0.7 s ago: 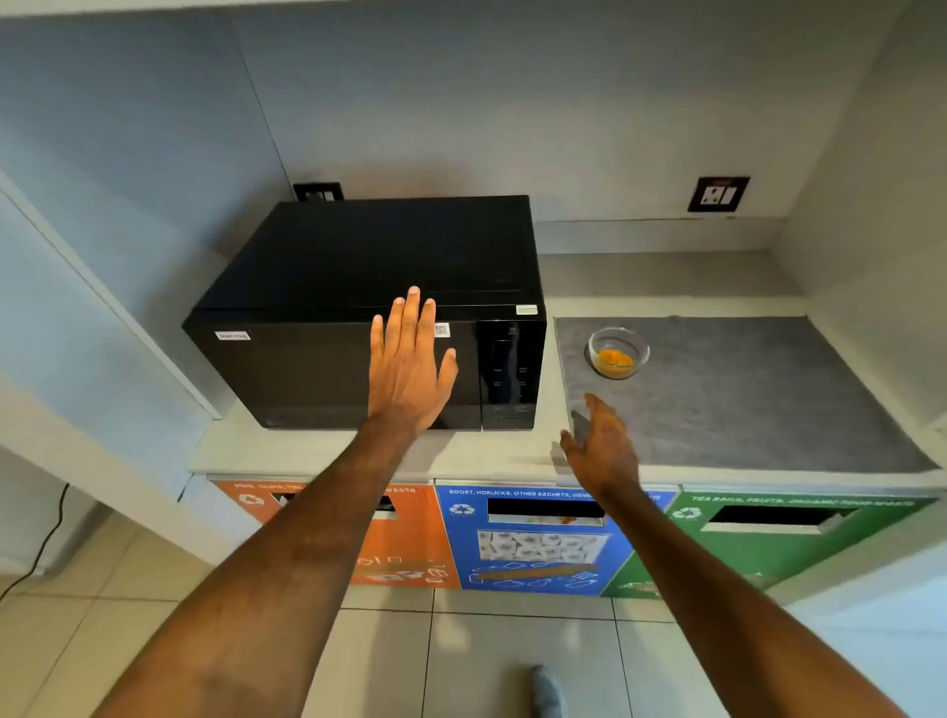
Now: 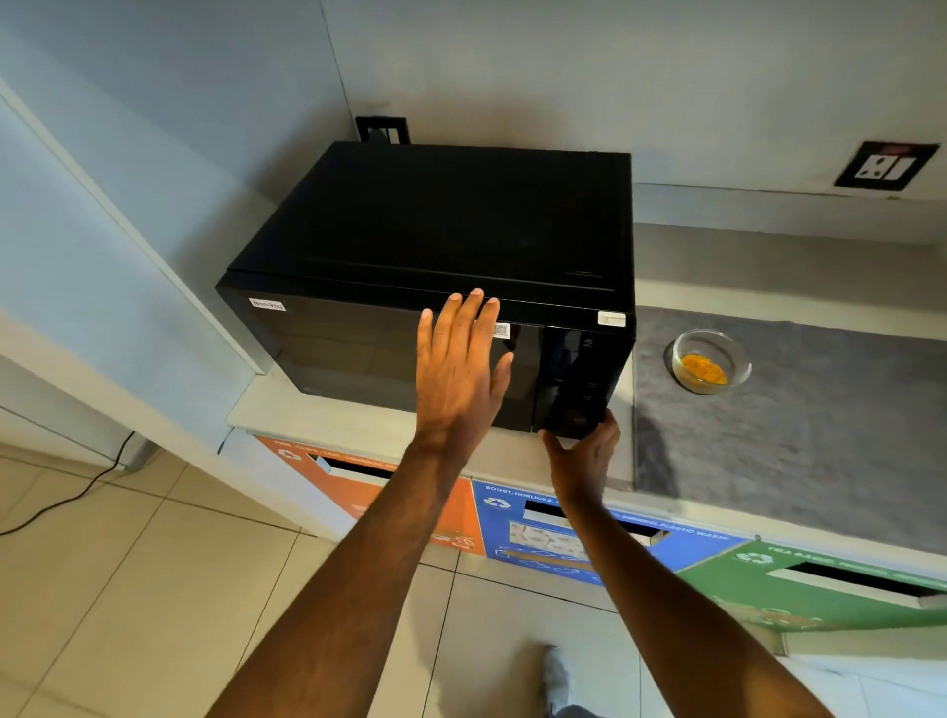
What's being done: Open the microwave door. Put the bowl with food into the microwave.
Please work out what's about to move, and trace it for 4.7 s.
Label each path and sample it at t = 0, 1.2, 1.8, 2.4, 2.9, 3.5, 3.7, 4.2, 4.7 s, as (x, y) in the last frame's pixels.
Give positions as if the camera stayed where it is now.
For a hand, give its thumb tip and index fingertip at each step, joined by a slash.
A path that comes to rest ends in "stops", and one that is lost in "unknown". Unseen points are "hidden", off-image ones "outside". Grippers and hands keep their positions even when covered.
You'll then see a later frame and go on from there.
black microwave door: (388, 355) (380, 385) (329, 430) (256, 430) (246, 431) stops
small glass bowl with orange food: (707, 363) (707, 363) (707, 363) (707, 363) (707, 363) (707, 363) (707, 363) (712, 360) (713, 422)
left hand: (506, 349)/(484, 303) (458, 369)/(454, 371) (325, 445)/(264, 399) (251, 462)/(194, 424) (497, 498)/(473, 451) (709, 402)/(683, 405) (701, 376)/(686, 374) (693, 369)/(690, 354) (685, 424)/(688, 407)
right hand: (542, 437)/(596, 411) (605, 357)/(623, 310) (551, 384)/(574, 322) (554, 392)/(574, 322) (618, 472)/(636, 440) (750, 404)/(753, 405) (747, 382)/(743, 380) (731, 378)/(726, 365) (738, 440)/(739, 432)

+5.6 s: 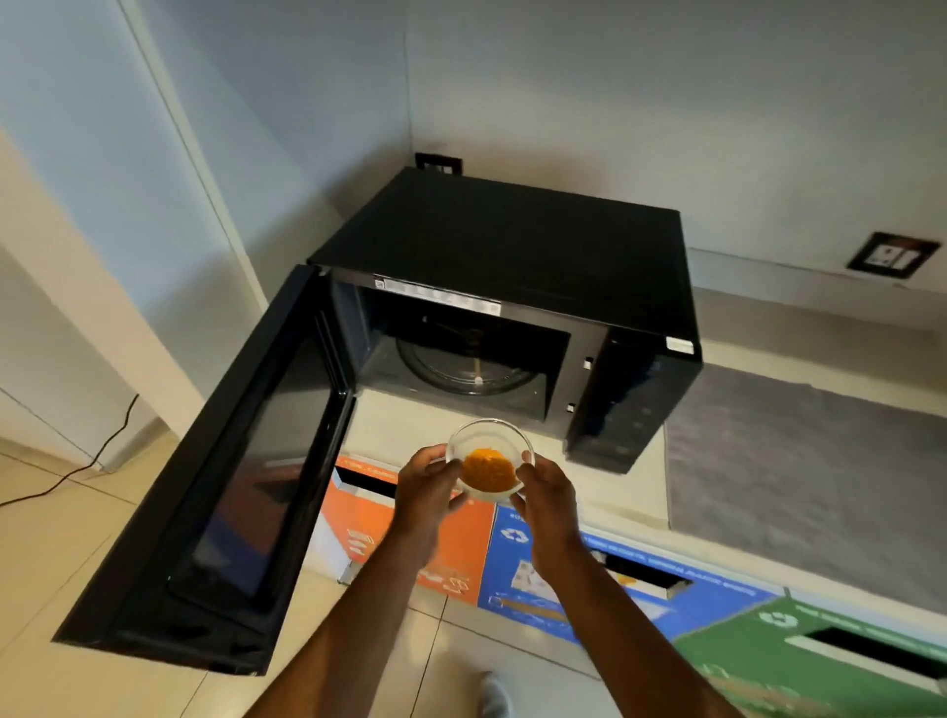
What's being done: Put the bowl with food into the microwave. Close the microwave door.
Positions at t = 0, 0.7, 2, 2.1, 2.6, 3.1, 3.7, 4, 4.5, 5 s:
black microwave door: (244, 474) (244, 474) (244, 474) (244, 474) (244, 474) (261, 463) (400, 445) (437, 407) (457, 387) (461, 385)
small glass bowl with orange food: (490, 460) (483, 361) (480, 353) (483, 354) (483, 354) (483, 354) (483, 354) hidden hidden hidden
left hand: (458, 467)/(457, 456) (462, 360)/(460, 349) (452, 356)/(450, 350) (448, 359)/(442, 352) (411, 419)/(402, 401) (334, 455)/(279, 409) (510, 453)/(474, 395) (580, 424)/(550, 377) (587, 404)/(568, 347) (590, 393)/(572, 334)
right hand: (516, 469)/(513, 458) (505, 369)/(502, 366) (505, 370)/(499, 365) (508, 371)/(502, 370) (537, 433)/(547, 418) (641, 403)/(668, 365) (652, 406)/(683, 367) (649, 411)/(679, 368) (622, 409)/(668, 372) (625, 401)/(666, 375)

